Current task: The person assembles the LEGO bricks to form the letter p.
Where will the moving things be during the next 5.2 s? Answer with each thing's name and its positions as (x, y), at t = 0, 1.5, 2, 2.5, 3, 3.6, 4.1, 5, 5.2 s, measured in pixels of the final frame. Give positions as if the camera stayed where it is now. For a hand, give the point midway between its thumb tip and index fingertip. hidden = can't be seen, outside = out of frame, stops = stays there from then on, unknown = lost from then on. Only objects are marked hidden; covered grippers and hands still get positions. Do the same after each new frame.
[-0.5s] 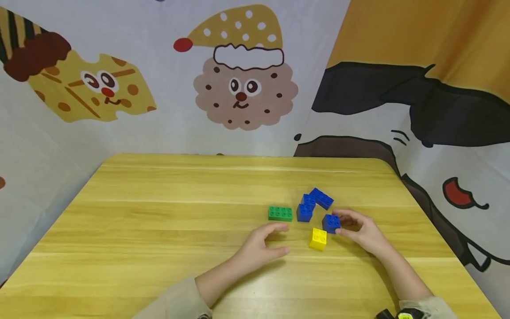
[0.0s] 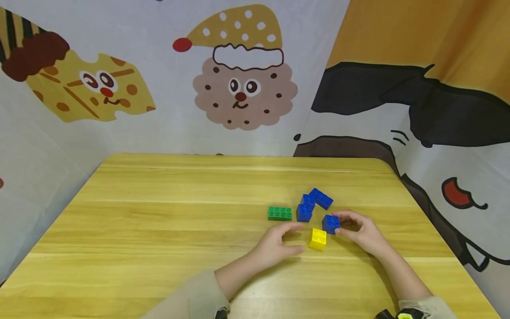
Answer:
yellow square brick: (318, 239) (314, 243) (299, 246) (279, 243) (268, 240) (259, 237) (259, 240) stops
blue square brick: (331, 224) (330, 220) (324, 221) (307, 223) (290, 224) (273, 224) (263, 225) (260, 230) (260, 230)
left hand: (308, 237) (314, 245) (298, 249) (278, 245) (266, 242) (258, 240) stops
right hand: (335, 223) (338, 219) (332, 220) (313, 222) (296, 223) (277, 224) (267, 224) (262, 229) (263, 229)

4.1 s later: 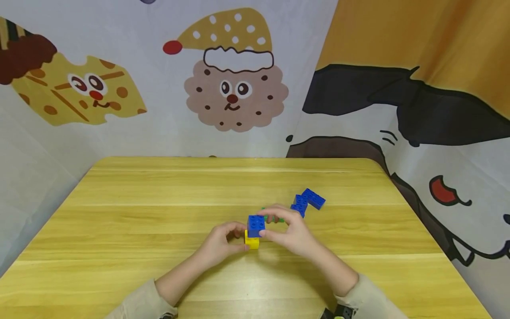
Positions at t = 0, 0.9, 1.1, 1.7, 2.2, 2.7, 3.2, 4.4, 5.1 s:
right hand: (259, 225) (255, 230) (255, 230) (255, 232) (255, 231) (254, 229) (267, 221) (315, 190) (321, 195)

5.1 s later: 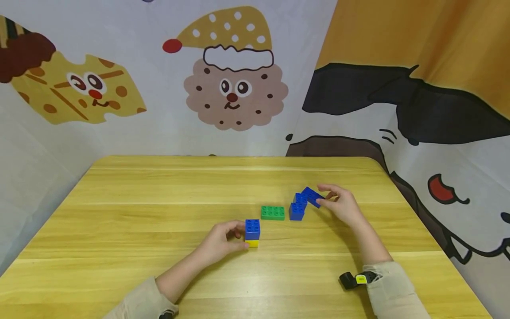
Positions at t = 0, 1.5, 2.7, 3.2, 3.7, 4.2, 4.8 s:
long blue brick: (312, 197) (314, 197) (311, 187) (303, 188) (288, 197) (278, 205) (269, 213)
right hand: (320, 194) (320, 198) (318, 189) (311, 189) (296, 198) (285, 206) (276, 213)

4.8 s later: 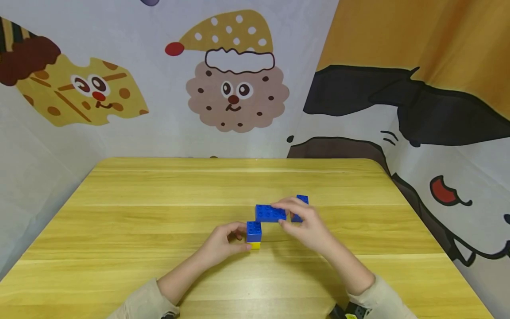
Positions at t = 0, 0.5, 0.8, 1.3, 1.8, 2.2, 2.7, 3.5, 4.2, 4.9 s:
long blue brick: (270, 214) (265, 219) (264, 221) (262, 223) stops
right hand: (277, 215) (271, 220) (269, 222) (267, 225) (266, 226) (266, 227) (266, 228) (271, 225) (294, 204) (305, 198)

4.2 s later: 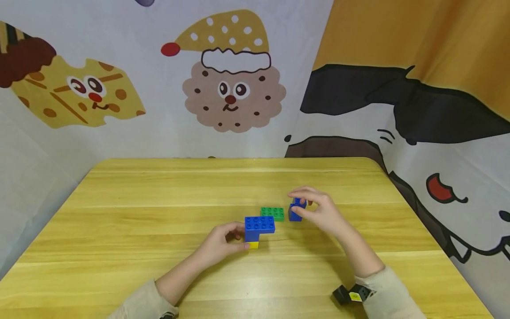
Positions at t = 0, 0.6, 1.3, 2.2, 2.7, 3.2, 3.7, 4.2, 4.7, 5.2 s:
blue square brick: (299, 201) (299, 201) (299, 201) (299, 200) (299, 198) (302, 195) (301, 192) (297, 190) (292, 191) (283, 195)
right hand: (292, 204) (302, 197) (306, 198) (305, 200) (305, 199) (308, 194) (308, 190) (305, 188) (299, 189) (291, 193)

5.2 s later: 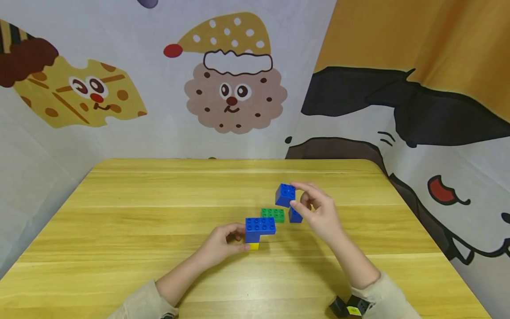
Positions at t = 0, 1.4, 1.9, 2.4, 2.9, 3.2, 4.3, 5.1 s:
blue square brick: (285, 195) (262, 211) (258, 215) (256, 217) stops
right hand: (293, 194) (270, 211) (265, 214) (262, 216) (260, 216) stops

